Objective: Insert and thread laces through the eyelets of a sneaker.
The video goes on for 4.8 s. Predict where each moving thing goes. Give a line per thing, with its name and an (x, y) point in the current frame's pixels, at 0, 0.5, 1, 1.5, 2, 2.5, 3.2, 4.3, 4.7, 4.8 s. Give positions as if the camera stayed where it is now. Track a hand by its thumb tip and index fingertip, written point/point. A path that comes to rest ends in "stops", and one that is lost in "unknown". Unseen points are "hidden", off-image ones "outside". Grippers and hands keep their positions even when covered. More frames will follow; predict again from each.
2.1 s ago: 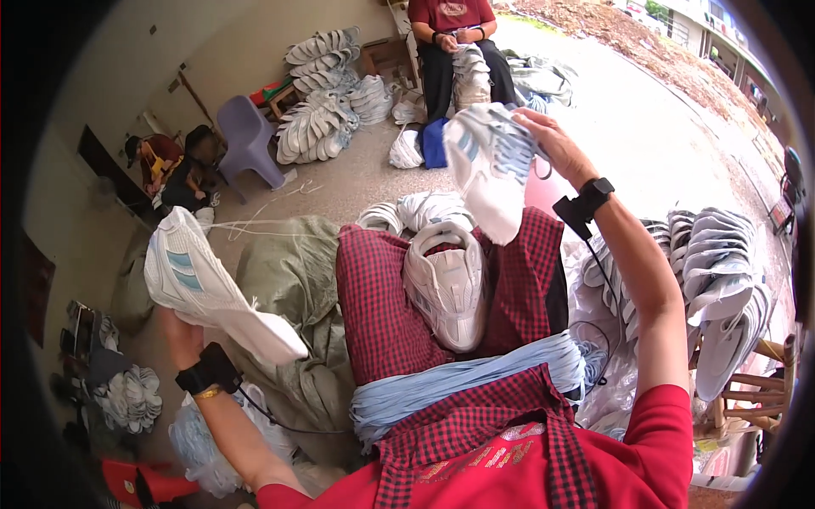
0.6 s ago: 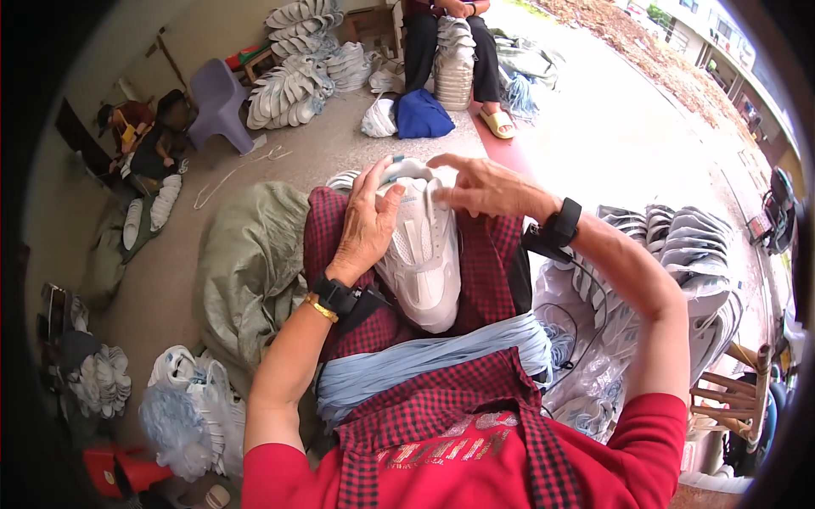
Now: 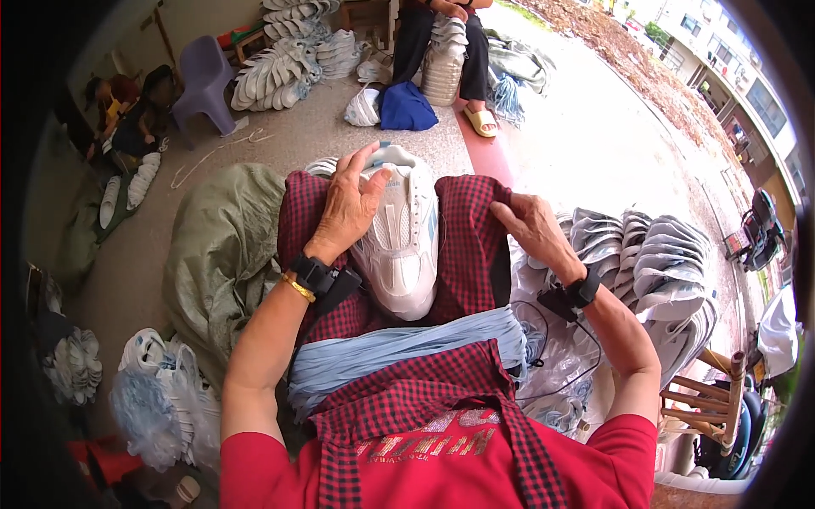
light blue shoelace: hidden hidden hidden (427, 223) (494, 287) (413, 258) (437, 237) (400, 242) (359, 242) (329, 249)
left hand: (387, 171)/(374, 143) (390, 172)/(381, 148) (394, 164)/(379, 136) (328, 248)/(338, 288) (419, 317)/(404, 332) (403, 258)/(401, 261) (389, 234)/(390, 235) (390, 241)/(386, 236) (264, 248)/(259, 247) (137, 281)/(137, 281)
right hand: (493, 204)/(511, 222) (505, 179)/(507, 199) (470, 312)/(470, 307) (513, 196)/(516, 203) (558, 226)/(557, 222) (421, 257)/(425, 269) (428, 244)/(429, 237) (412, 243)/(416, 238) (435, 244)/(434, 224) (441, 246)/(440, 227)

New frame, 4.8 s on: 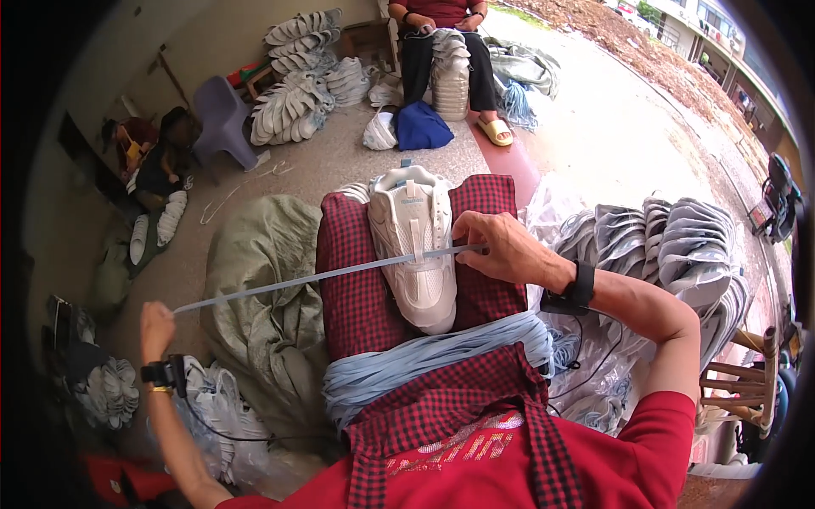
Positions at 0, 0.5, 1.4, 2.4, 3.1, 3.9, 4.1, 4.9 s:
light blue shoelace: (357, 268) (391, 262) (434, 253) (424, 241) (425, 257) (422, 261) (420, 260) (429, 256)
left hand: (161, 311)/(160, 311) (196, 234)/(193, 214) (159, 308)/(162, 299) (62, 377)/(57, 372) (394, 239)/(394, 240) (394, 268)/(391, 268) (395, 270)/(392, 268) (400, 263)/(410, 246)
right hand: (467, 255)/(464, 236) (480, 256)/(477, 248) (650, 223)/(644, 220) unknown

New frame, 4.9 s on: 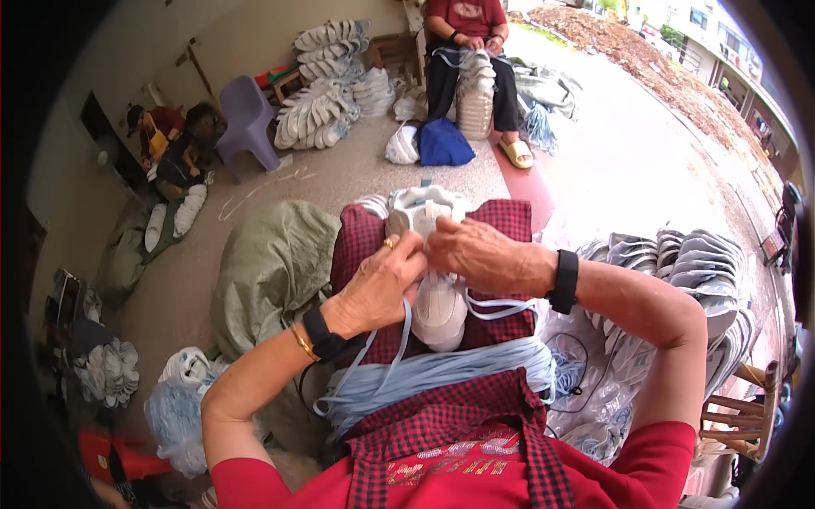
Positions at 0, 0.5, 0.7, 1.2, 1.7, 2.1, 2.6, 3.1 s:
light blue shoelace: (436, 280) (453, 294) (445, 292) (437, 292) (433, 290) (431, 295) (436, 296) (455, 296)
left hand: (407, 285)/(418, 270) (405, 286)/(415, 266) (397, 283)/(409, 265) (400, 296)/(390, 274) (386, 275)/(381, 279) (394, 275)/(377, 270) (400, 217)/(390, 220) (398, 227)/(409, 230)
right hand: (456, 272)/(443, 264) (458, 285)/(455, 274) (453, 287)/(447, 278) (441, 291)/(435, 280) (433, 284)/(429, 273) (425, 286)/(420, 271) (429, 281)/(426, 269) (443, 270)/(442, 263)

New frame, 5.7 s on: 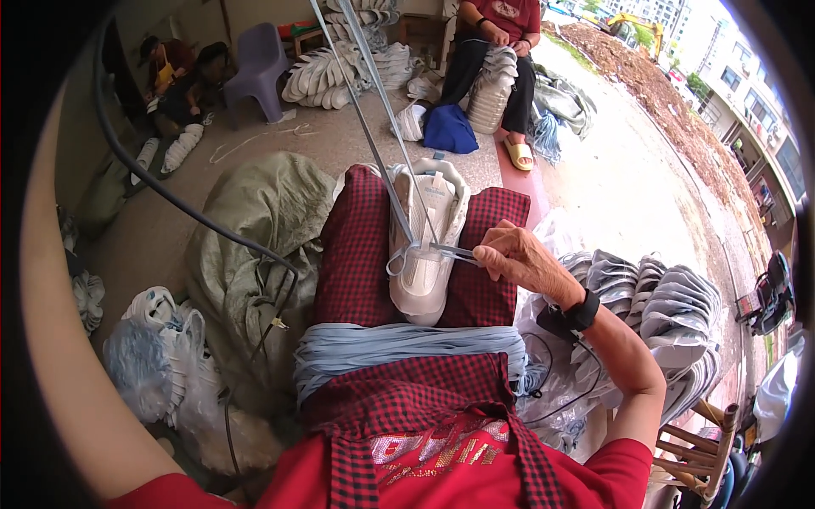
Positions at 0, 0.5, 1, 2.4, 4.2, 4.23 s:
light blue shoelace: (423, 248) (413, 251) (422, 252) (427, 249) (442, 250) (442, 251)
right hand: (472, 259)/(486, 273) (391, 166)/(391, 198) (412, 168)/(416, 178) (395, 164)/(397, 174) outside/(384, 20) outside/(360, 24)

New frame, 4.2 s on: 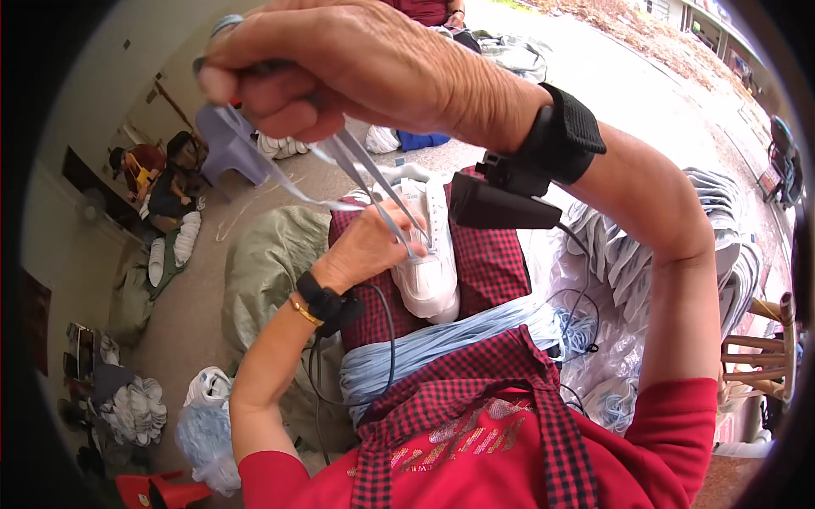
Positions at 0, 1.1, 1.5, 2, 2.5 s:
light blue shoelace: (419, 249) (414, 245) (436, 250) (420, 250) (427, 238)
left hand: (419, 245)/(419, 225) (283, 218)/(302, 220) (234, 237)/(239, 230) (394, 257)/(390, 243) (222, 249)/(226, 238)
right hand: (245, 78)/(237, 108) outside/(523, 2) (574, 154)/(577, 163) (453, 249)/(453, 234) (611, 156)/(614, 156)

